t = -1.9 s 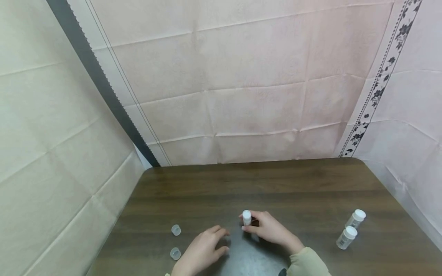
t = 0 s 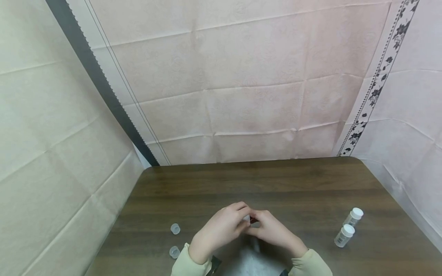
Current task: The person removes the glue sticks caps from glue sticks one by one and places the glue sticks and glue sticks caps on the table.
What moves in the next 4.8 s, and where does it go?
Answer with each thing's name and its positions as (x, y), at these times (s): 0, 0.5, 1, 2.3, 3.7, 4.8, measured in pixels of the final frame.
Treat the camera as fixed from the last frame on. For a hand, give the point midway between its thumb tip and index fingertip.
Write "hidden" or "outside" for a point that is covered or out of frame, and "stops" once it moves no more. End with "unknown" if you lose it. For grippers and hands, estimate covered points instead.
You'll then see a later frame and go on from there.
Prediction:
translucent plastic glue stick cap: (247, 219) (246, 220) (245, 219) (245, 218) (226, 200) (178, 200)
left hand: (249, 220) (249, 221) (249, 222) (248, 223) (231, 200) (182, 198)
right hand: (238, 223) (238, 227) (238, 229) (240, 227) (244, 233) (247, 231)

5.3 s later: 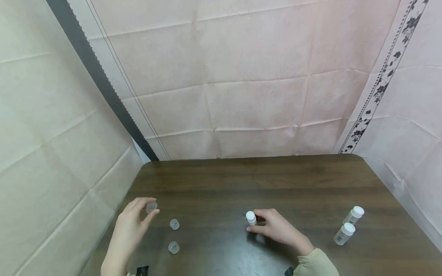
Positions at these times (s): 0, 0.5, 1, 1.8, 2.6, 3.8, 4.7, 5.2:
white glue stick: (251, 219) (252, 221) (252, 221) (255, 219) (309, 239) (365, 249) (367, 248) (369, 249)
translucent plastic glue stick cap: (151, 207) (153, 226) (156, 237) stops
left hand: (156, 207) (155, 227) (159, 239) stops
right hand: (247, 227) (246, 227) (246, 228) (250, 226) (300, 245) (355, 250) stops

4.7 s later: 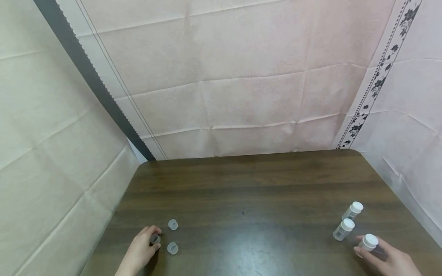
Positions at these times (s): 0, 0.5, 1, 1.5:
left hand: (159, 240) (159, 240) (159, 235) (158, 215)
right hand: (356, 244) (356, 244) (365, 236) (376, 211)

